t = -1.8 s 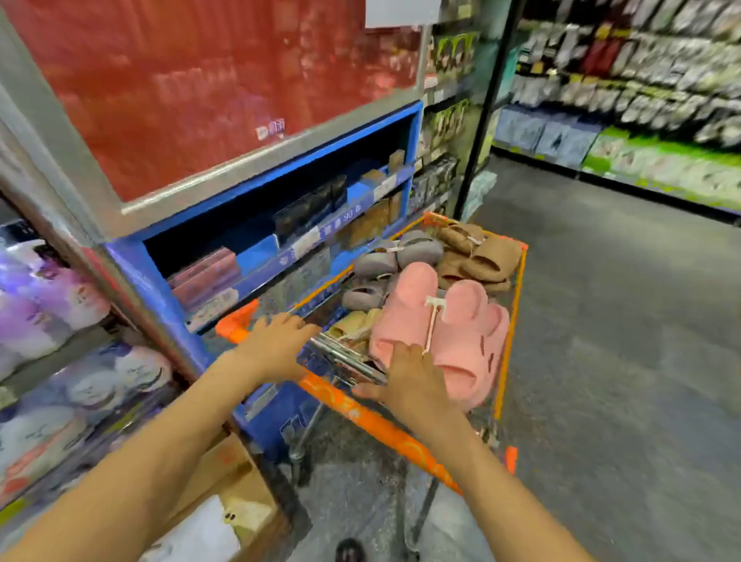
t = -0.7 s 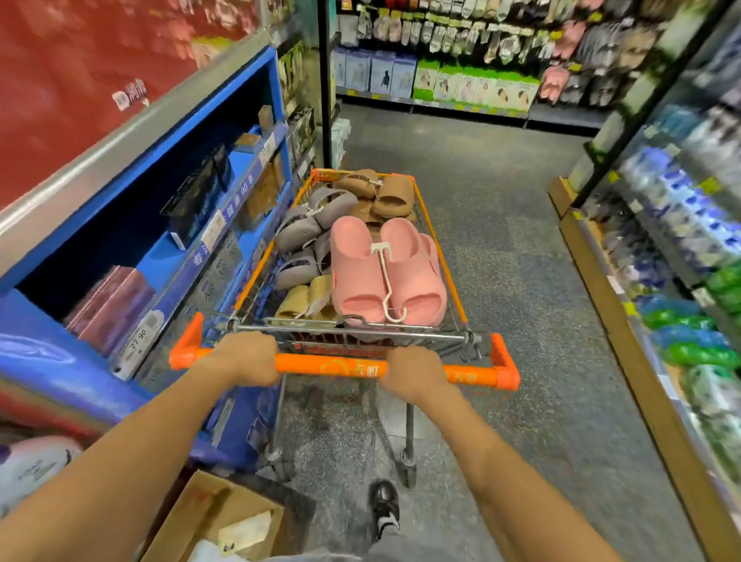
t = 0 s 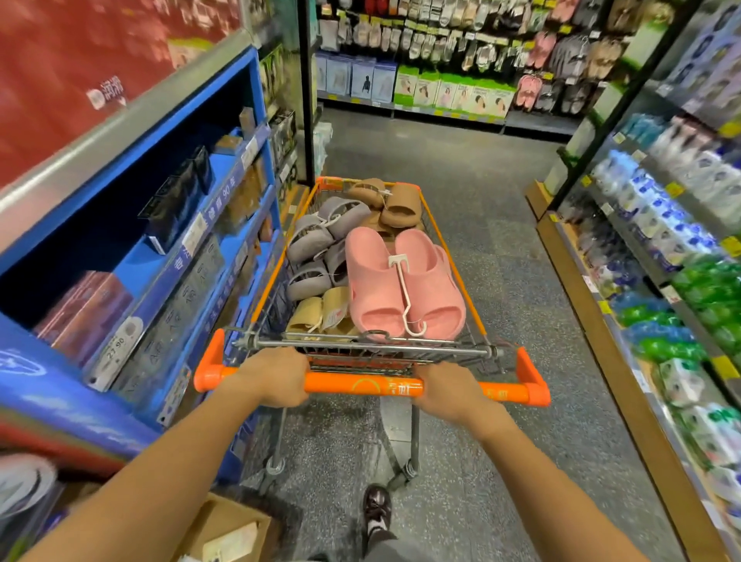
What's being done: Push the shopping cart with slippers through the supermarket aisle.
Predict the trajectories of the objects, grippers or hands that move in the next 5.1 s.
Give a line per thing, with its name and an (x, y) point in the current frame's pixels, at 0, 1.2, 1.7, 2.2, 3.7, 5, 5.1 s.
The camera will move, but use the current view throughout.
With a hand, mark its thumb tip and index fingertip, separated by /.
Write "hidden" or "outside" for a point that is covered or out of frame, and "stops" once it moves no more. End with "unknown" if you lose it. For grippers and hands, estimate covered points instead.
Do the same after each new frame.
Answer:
shopping cart with orange handle: (365, 307) (449, 207) (470, 156) (488, 122) (510, 61) (542, 43) (547, 43)
left hand: (301, 387)/(291, 387) (401, 260)/(397, 252) (428, 193)/(427, 186) (448, 152)/(446, 146) (484, 74)/(483, 69) (517, 53)/(513, 51) (522, 53)/(518, 51)
right hand: (413, 392)/(418, 388) (505, 268)/(510, 270) (510, 206)/(516, 210) (520, 165)/(528, 159) (526, 87)/(528, 91) (547, 63)/(550, 60) (550, 63)/(554, 60)

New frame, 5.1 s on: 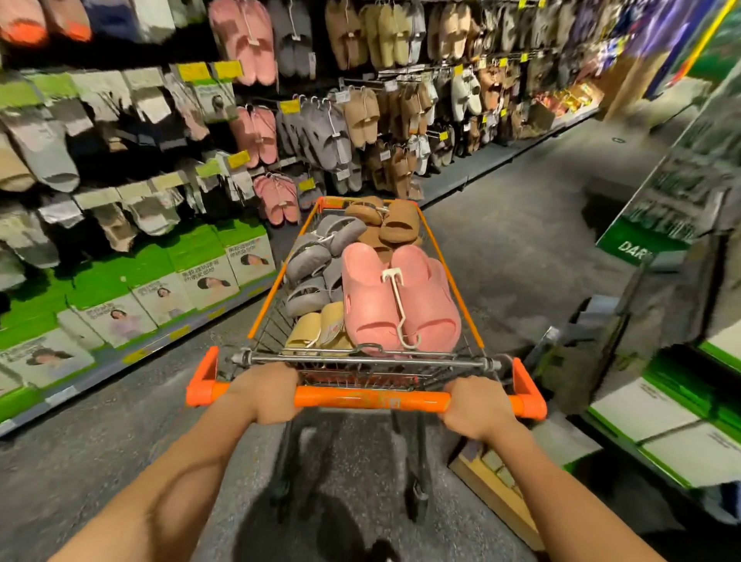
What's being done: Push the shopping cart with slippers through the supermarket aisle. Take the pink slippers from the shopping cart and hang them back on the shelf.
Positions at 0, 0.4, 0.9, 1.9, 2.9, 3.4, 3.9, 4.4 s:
shopping cart with orange handle: (366, 319) (399, 265) (435, 225) (532, 183) (608, 170) (630, 169) stops
pair of pink slippers on hanger: (398, 299) (398, 299) (398, 299) (398, 299) (398, 299) (398, 299) (398, 299) (667, 123)
left hand: (301, 404)/(281, 405) (344, 291)/(334, 290) (391, 222)/(385, 215) (491, 154)/(488, 153) (574, 134)/(572, 134) (603, 137)/(600, 136) (610, 139)/(608, 135) (654, 120)/(653, 124)
right hand: (442, 407)/(460, 412) (451, 306)/(460, 309) (475, 243)/(481, 249) (550, 176)/(553, 180) (628, 153)/(629, 155) (661, 153)/(665, 150) (666, 157)/(667, 158) (662, 137)/(667, 142)

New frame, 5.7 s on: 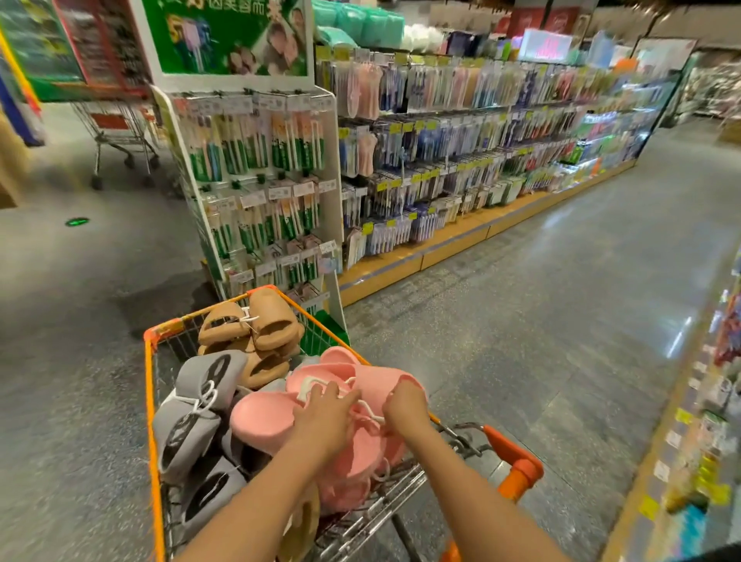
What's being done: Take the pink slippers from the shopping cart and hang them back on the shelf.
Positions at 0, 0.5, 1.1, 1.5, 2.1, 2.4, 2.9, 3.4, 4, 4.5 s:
pair of pink slippers on hanger: (330, 408) (358, 384) (262, 318) outside hidden hidden hidden hidden hidden hidden
left hand: (359, 412)/(362, 386) (383, 385)/(374, 354) (190, 355)/(177, 353) unknown
right hand: (388, 393)/(381, 388) (405, 346)/(399, 351) (213, 273)/(196, 290) unknown

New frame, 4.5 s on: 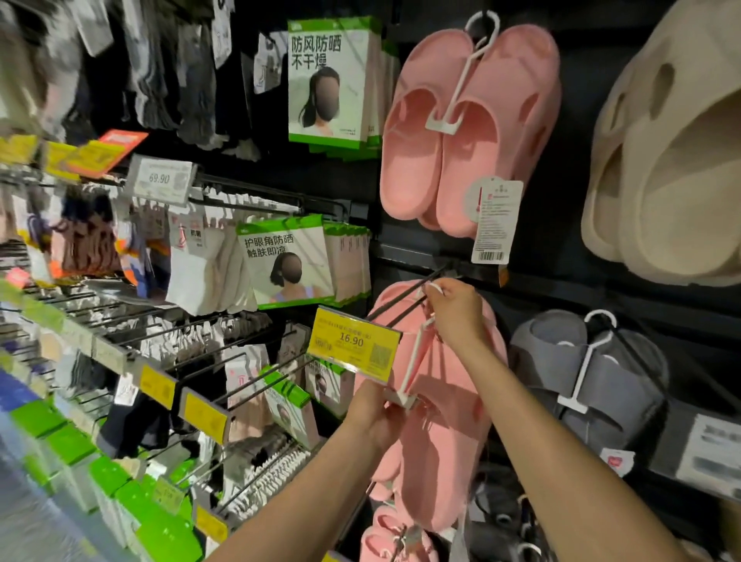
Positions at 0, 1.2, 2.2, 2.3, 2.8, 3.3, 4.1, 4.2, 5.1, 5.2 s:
pair of pink slippers on hanger: (428, 400) (396, 392) hidden hidden hidden hidden hidden hidden hidden hidden
left hand: (396, 387)/(399, 382) (434, 480)/(418, 464) unknown
right hand: (431, 288)/(423, 302) (504, 444)/(521, 428) unknown

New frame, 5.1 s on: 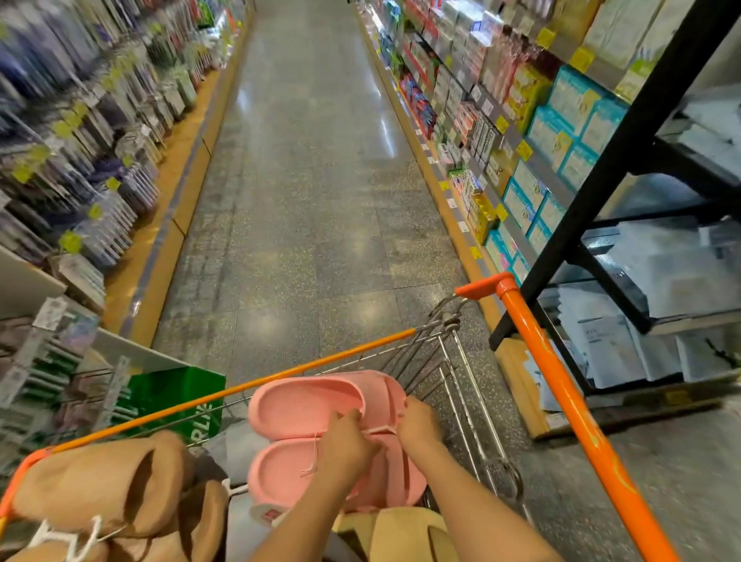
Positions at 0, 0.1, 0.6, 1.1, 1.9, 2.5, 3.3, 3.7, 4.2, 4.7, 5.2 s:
pair of pink slippers on hanger: (336, 440) (334, 439) (336, 442) (338, 440) (647, 451) hidden hidden hidden hidden hidden hidden
left hand: (381, 439)/(363, 419) (370, 439)/(362, 418) (379, 443)/(360, 415) (356, 451)/(355, 413) (594, 501)/(602, 530) unknown
right hand: (403, 409)/(398, 418) (406, 410)/(398, 414) (420, 414)/(411, 415) (426, 415)/(419, 404) outside unknown

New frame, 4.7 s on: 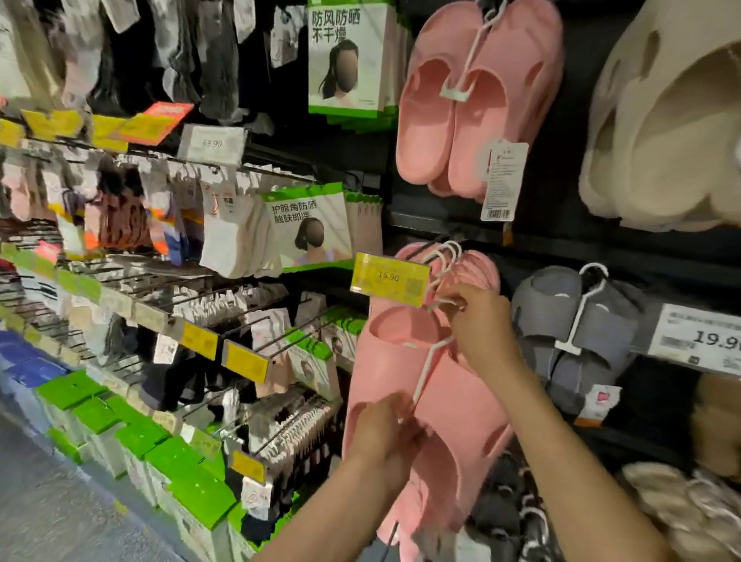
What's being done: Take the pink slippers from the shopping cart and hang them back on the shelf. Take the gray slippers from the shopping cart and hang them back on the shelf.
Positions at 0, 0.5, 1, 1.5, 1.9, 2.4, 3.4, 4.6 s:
pair of pink slippers on hanger: (426, 406) (408, 343) (375, 332) (369, 331) (377, 356) hidden hidden hidden
left hand: (417, 412)/(412, 407) (413, 347)/(406, 345) (386, 345)/(373, 338) (376, 359)/(372, 351) (549, 494)/(553, 500) unknown
right hand: (451, 308)/(437, 298) (442, 260)/(447, 257) (437, 258)/(428, 263) (434, 302)/(428, 294) (593, 451)/(610, 452) unknown

